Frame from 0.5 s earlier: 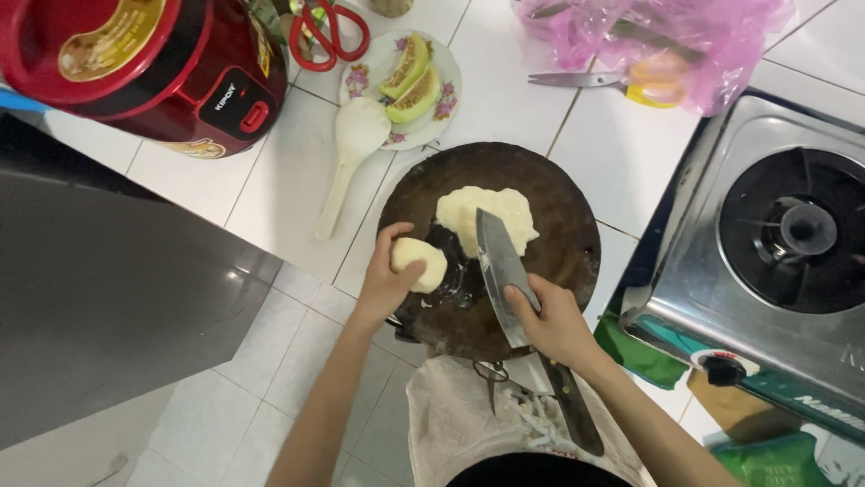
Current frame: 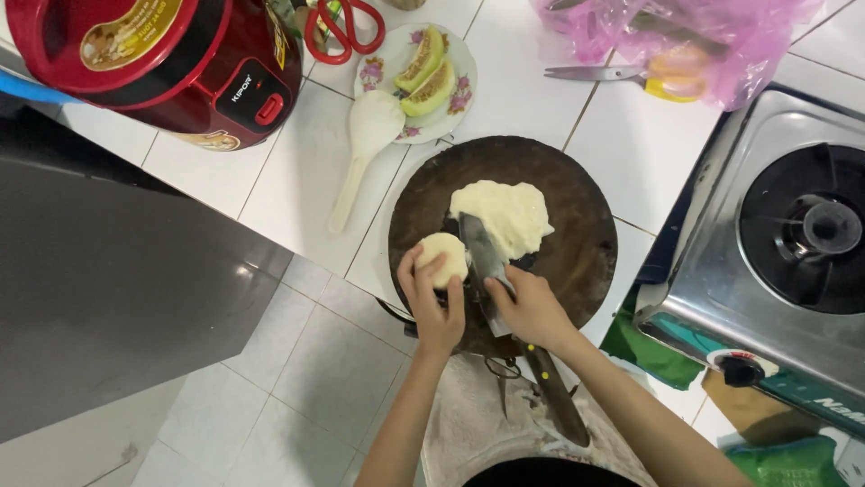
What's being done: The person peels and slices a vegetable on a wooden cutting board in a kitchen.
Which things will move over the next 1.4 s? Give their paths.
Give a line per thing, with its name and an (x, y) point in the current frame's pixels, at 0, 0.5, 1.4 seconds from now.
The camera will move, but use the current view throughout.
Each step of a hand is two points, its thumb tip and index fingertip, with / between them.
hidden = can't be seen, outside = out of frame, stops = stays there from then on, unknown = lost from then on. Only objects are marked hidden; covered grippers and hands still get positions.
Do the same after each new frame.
left hand: (456, 276)/(441, 256) (467, 289)/(445, 249) (465, 252)/(444, 254)

